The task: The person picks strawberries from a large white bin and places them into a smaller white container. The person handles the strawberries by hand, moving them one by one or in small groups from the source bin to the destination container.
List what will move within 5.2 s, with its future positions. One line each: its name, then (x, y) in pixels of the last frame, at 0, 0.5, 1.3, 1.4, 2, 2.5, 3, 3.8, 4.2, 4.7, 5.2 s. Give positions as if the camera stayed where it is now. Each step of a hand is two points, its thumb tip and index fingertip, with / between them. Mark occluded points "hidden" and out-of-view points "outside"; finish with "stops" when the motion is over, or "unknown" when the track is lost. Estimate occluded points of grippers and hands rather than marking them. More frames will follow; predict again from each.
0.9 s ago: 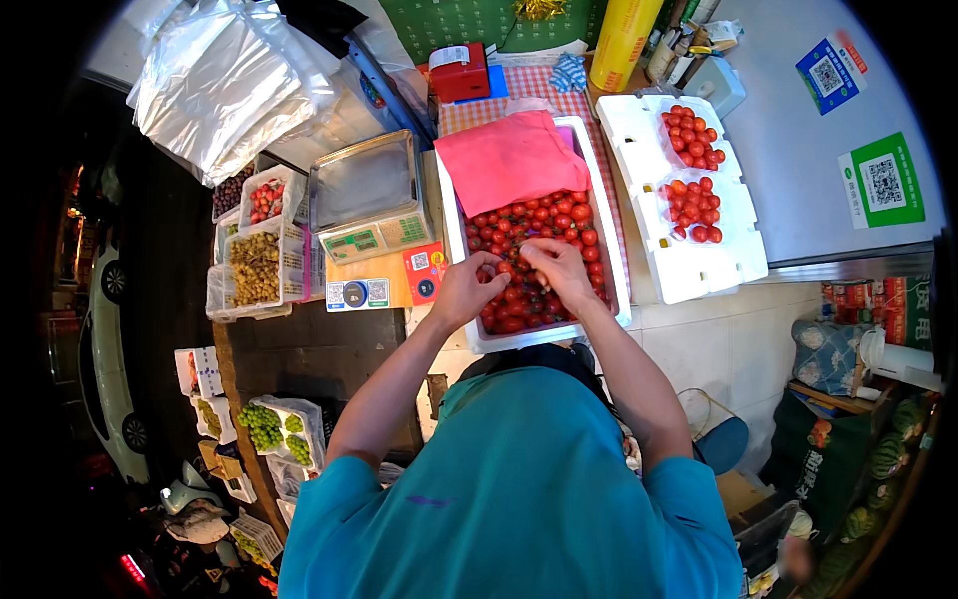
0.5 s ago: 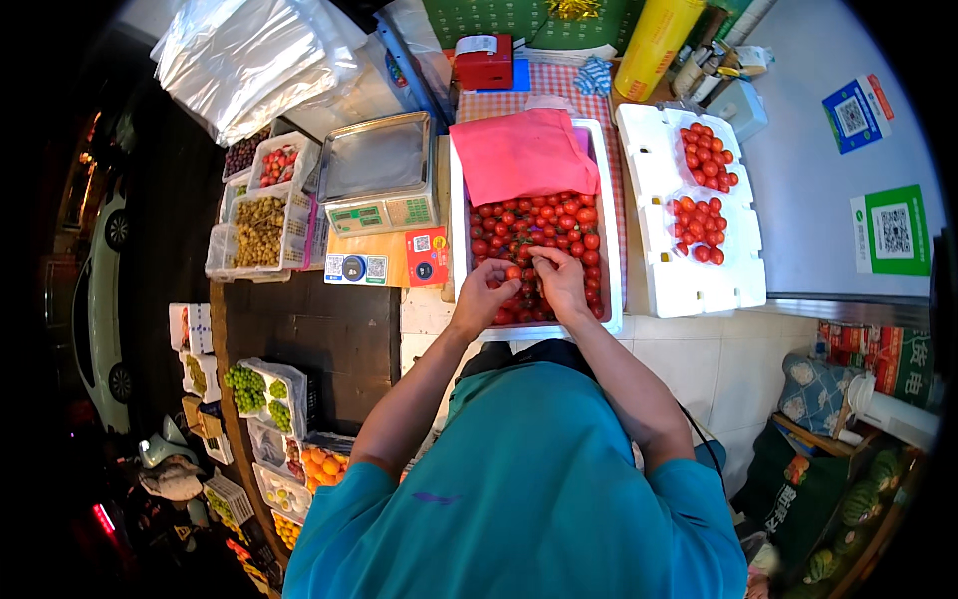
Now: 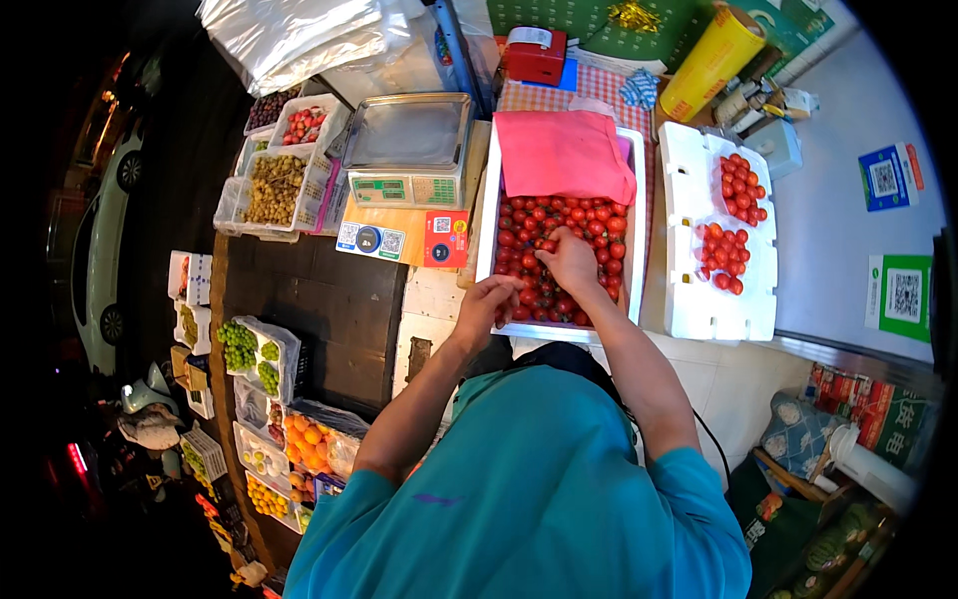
handful of red cherry tomatoes: hidden (560, 269) (571, 288) (571, 289) (581, 278) (662, 282) hidden hidden hidden hidden hidden
red cherry tomato: hidden hidden hidden hidden hidden hidden hidden (703, 249) (680, 262) (639, 278) (627, 276)
left hand: (507, 281)/(518, 287) (532, 259)/(540, 276) (554, 271)/(556, 284) (557, 276)/(557, 277) (550, 260)/(554, 266) (600, 245)/(611, 256) (619, 238)/(617, 229) (542, 310)/(543, 302) (606, 295)/(609, 284) (626, 281)/(633, 266) (615, 274)/(614, 264)
right hand: (539, 254)/(556, 240) (546, 272)/(545, 251) (571, 264)/(561, 263) (571, 264)/(562, 268) (577, 273)/(573, 260) (684, 258)/(668, 251) (659, 260)/(653, 277) (708, 258)/(709, 241) (681, 274)/(680, 254) (632, 290)/(632, 268) (625, 289)/(626, 269)

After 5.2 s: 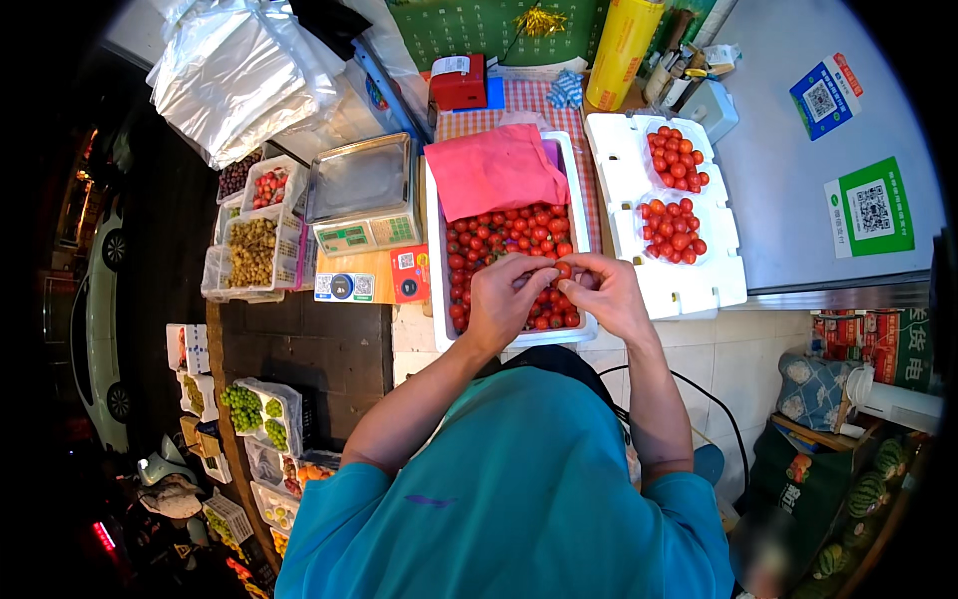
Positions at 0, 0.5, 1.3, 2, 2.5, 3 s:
left hand: (547, 271)/(546, 262) (540, 268)/(541, 265) (522, 295)/(531, 291) (482, 285)/(481, 275) (503, 292)/(497, 277) (489, 315)/(481, 300)
right hand: (562, 284)/(561, 265) (559, 287)/(558, 269) (534, 302)/(536, 298) (525, 275)/(525, 266) (504, 275)/(498, 283) (522, 315)/(527, 302)

